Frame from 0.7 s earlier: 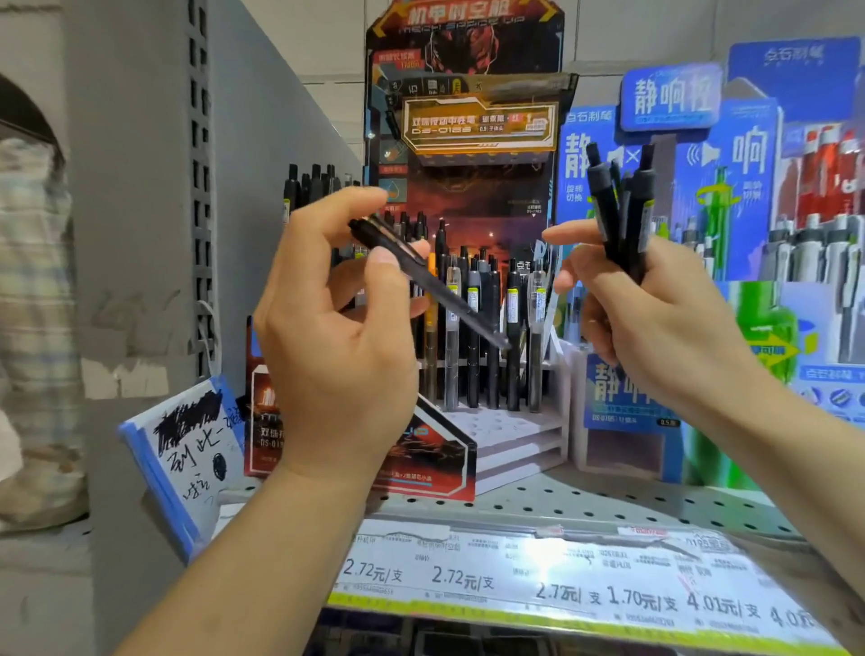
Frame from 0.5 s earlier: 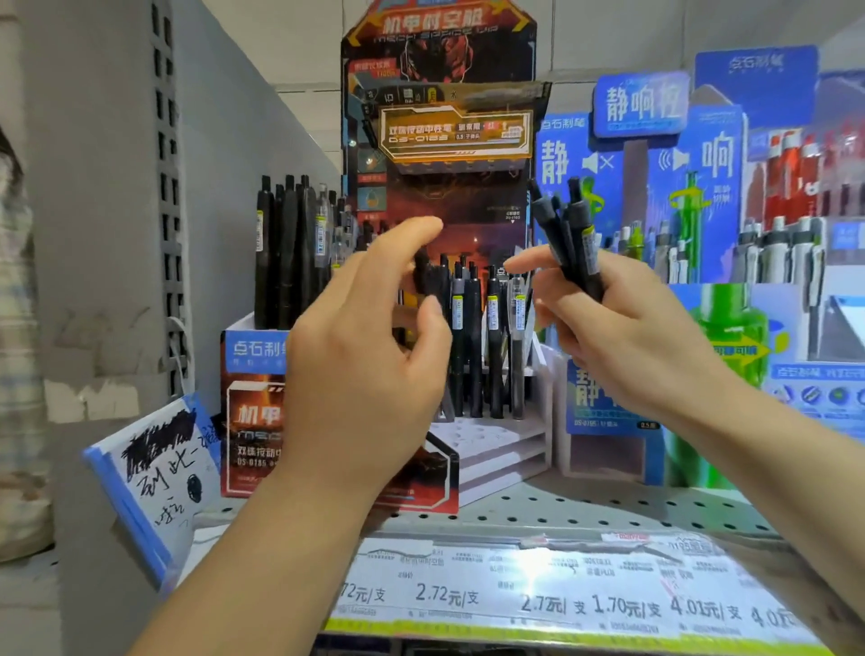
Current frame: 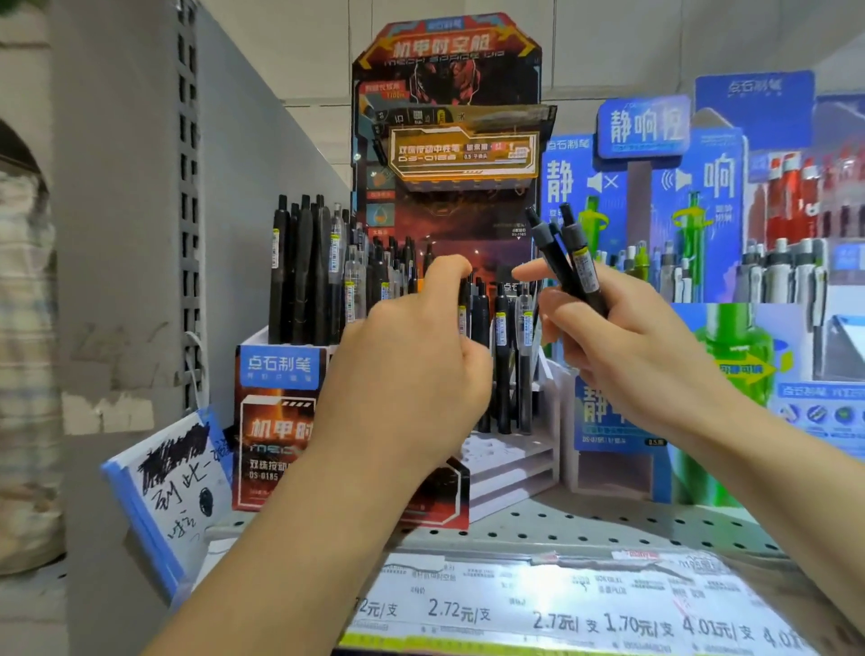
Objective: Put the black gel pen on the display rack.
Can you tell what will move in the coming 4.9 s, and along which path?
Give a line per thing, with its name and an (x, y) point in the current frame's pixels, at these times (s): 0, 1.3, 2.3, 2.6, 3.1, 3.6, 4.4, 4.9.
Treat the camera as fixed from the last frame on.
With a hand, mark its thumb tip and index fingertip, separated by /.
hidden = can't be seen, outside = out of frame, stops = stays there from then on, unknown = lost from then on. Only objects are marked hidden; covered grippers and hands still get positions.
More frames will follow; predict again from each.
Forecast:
black gel pen: (557, 262) (469, 337) hidden hidden (493, 364) hidden hidden hidden
black gel pen: (585, 271) (622, 247) (572, 273) (573, 276) (571, 282) (579, 313) (525, 337) (506, 340)
left hand: (469, 327)/(476, 254) (450, 300)/(434, 259) (506, 337)/(480, 269) (515, 344)/(481, 252) (478, 321)/(492, 283) (485, 346)/(486, 277) (447, 407)/(447, 407) (456, 413)/(458, 367)
right hand: (544, 286)/(510, 273) (573, 258)/(550, 226) (554, 280)/(535, 255) (556, 282)/(531, 257) (557, 280)/(536, 254) (553, 278)/(547, 243) (507, 323)/(514, 232) (495, 344)/(495, 259)

